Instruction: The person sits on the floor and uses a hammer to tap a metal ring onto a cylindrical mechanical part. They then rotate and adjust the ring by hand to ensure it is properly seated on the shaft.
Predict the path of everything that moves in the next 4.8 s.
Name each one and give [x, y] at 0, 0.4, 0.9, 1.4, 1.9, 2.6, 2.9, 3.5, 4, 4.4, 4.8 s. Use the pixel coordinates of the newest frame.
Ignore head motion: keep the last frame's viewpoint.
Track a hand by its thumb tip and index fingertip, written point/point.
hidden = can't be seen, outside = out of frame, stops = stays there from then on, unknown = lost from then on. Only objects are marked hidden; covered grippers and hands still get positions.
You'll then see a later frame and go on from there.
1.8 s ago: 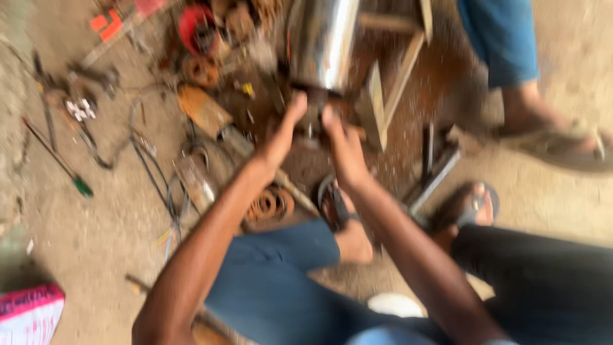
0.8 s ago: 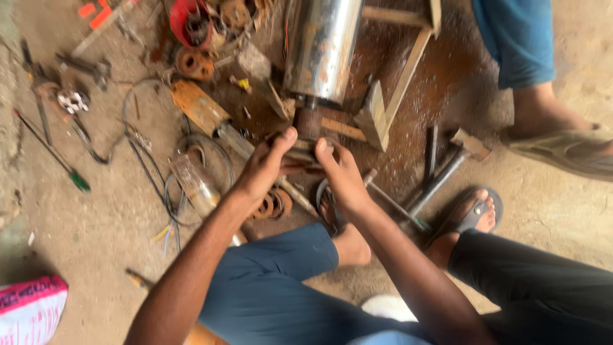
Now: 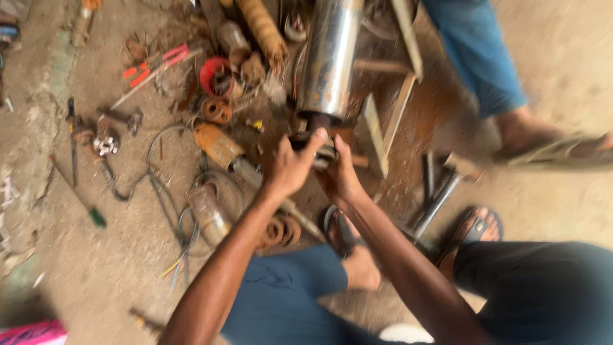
round metal flanged ring with rusty sleeve: [317, 146] [317, 148] [311, 141] [314, 161] [315, 131] [319, 132] [311, 126] [320, 113] [318, 117] [320, 105] [324, 102]
left hand: [321, 132]/[312, 137] [315, 138]/[305, 137] [304, 124]/[310, 140] [311, 149]/[320, 161] [310, 124]/[307, 133] [317, 116]/[312, 122] [308, 114]/[318, 133] [314, 101]/[323, 116] [317, 113]/[316, 134] [318, 92]/[322, 109] [320, 87]/[322, 106]
right hand: [343, 140]/[314, 140] [338, 143]/[316, 141] [325, 126]/[306, 135] [331, 154]/[312, 158] [330, 122]/[315, 128] [336, 117]/[316, 119] [329, 111]/[310, 120] [336, 95]/[320, 103] [336, 108]/[315, 117] [335, 89]/[317, 97] [335, 87]/[319, 92]

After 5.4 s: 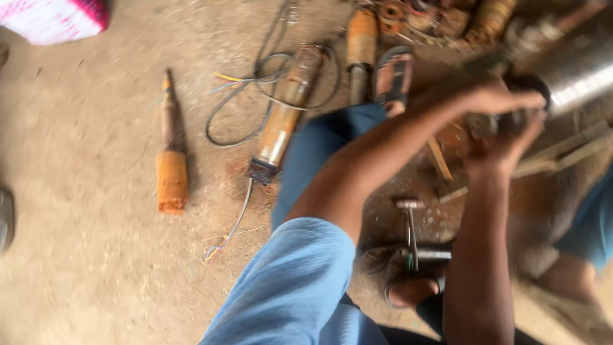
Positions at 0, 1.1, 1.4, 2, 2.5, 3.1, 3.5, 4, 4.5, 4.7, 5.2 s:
round metal flanged ring with rusty sleeve: [512, 107] [548, 100] [546, 109] [549, 112] [553, 107] [535, 115] [547, 100] [530, 112] [523, 115] [531, 104] [537, 99]
left hand: [539, 100]/[509, 100] [568, 93]/[537, 96] [571, 99]/[517, 113] [601, 100]/[575, 94] [569, 97]/[542, 70] [551, 106]/[521, 78] [575, 82]/[543, 74] [549, 101]/[518, 77] [551, 103]/[515, 86] [554, 87]/[525, 81] [553, 83]/[525, 76]
right hand: [542, 114]/[514, 99] [574, 114]/[533, 101] [570, 119]/[520, 101] [579, 124]/[534, 112] [586, 115]/[534, 96] [568, 130]/[520, 116] [572, 111]/[525, 97] [558, 120]/[515, 119] [553, 127]/[507, 109] [572, 115]/[519, 92] [572, 107]/[521, 90]

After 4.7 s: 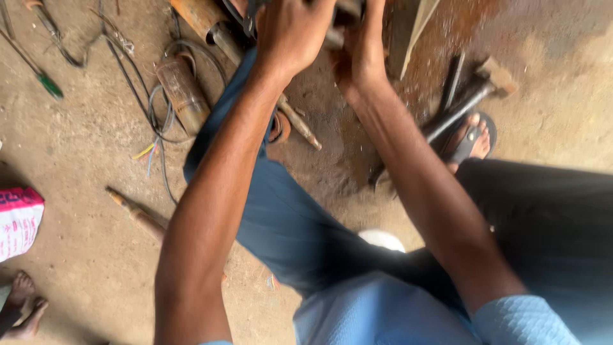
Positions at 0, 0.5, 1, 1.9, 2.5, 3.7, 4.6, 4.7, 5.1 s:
round metal flanged ring with rusty sleeve: [345, 11] [342, 6] [343, 84] [341, 58] [334, 55] [349, 58] [347, 51] [347, 47] [347, 58]
left hand: outside outside [353, 66]/[330, 64] [342, 36]/[342, 51] [334, 21]/[339, 44] [352, 29]/[344, 39] [344, 22]/[347, 45] [345, 21]/[348, 40] [342, 23]/[345, 26]
right hand: outside/[332, 0] outside [374, 65]/[334, 55] [365, 38]/[337, 47] [355, 30]/[340, 36] [374, 37]/[353, 36] [372, 31]/[351, 36] [372, 32]/[349, 38] [370, 37]/[352, 29]

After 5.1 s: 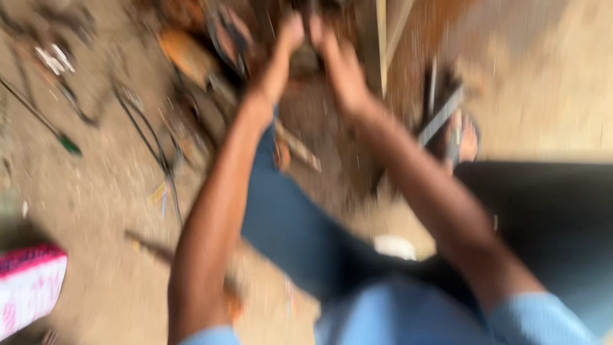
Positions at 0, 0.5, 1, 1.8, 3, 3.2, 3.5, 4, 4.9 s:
round metal flanged ring with rusty sleeve: [306, 53] [301, 12] [305, 13] [304, 5] [311, 15] [307, 0] outside outside [303, 30]
left hand: [290, 23]/[300, 26] outside/[296, 3] outside/[303, 15] outside/[307, 2] outside outside outside outside [277, 24]/[284, 18]
right hand: [321, 30]/[310, 28] outside/[301, 1] outside/[303, 9] outside [337, 20]/[334, 8] [337, 10]/[332, 2] outside [329, 14]/outside [329, 42]/[325, 34]

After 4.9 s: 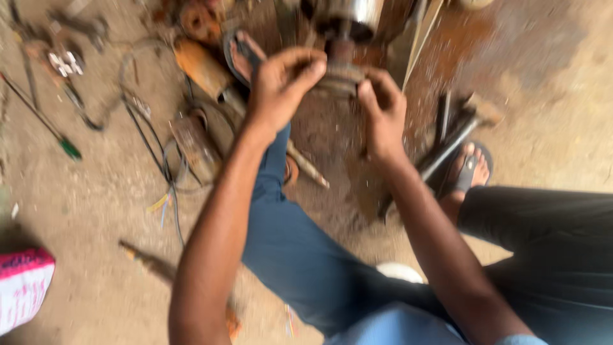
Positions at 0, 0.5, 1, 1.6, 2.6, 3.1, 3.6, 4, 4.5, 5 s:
round metal flanged ring with rusty sleeve: [340, 74] [345, 43] [337, 58] [342, 43] [352, 39] [351, 44] [344, 56] [345, 39] [357, 52] [345, 51]
left hand: [320, 67]/[325, 62] [332, 33]/[331, 23] [316, 55]/[321, 41] [323, 27]/[327, 25] [322, 41]/[326, 32] [316, 34]/[323, 39] [318, 45]/[324, 38] [317, 38]/[322, 30] [317, 51]/[332, 52] [314, 43]/[324, 39]
right hand: [363, 88]/[357, 79] [376, 54]/[366, 45] [362, 79]/[357, 63] [371, 48]/[364, 40] [373, 55]/[371, 41] [373, 51]/[369, 38] [368, 60]/[367, 48] [373, 52]/[369, 40] [373, 72]/[369, 58] [371, 59]/[369, 50]

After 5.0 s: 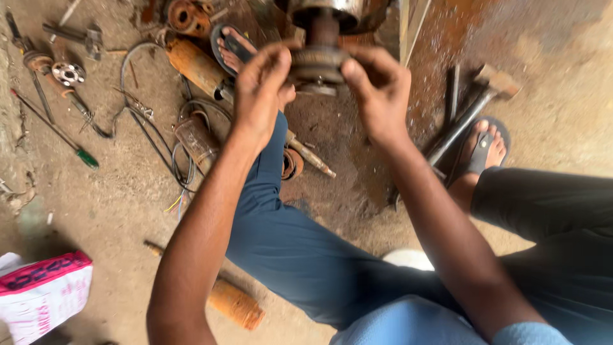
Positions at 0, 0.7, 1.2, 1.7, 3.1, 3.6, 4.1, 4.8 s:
round metal flanged ring with rusty sleeve: [318, 62] [314, 16] [312, 67] [306, 43] [316, 50] [310, 53] [309, 23] [309, 73]
left hand: [283, 59]/[295, 51] [278, 11]/[284, 1] [273, 66]/[287, 49] [271, 40]/[283, 26] [284, 52]/[293, 40] [282, 51]/[289, 34] [277, 33]/[284, 12] [275, 62]/[289, 54]
right hand: [346, 68]/[345, 56] [365, 38]/[374, 14] [340, 72]/[338, 56] [335, 44]/[339, 31] [336, 58]/[343, 39] [334, 46]/[335, 40] [339, 29]/[340, 21] [328, 71]/[330, 58]

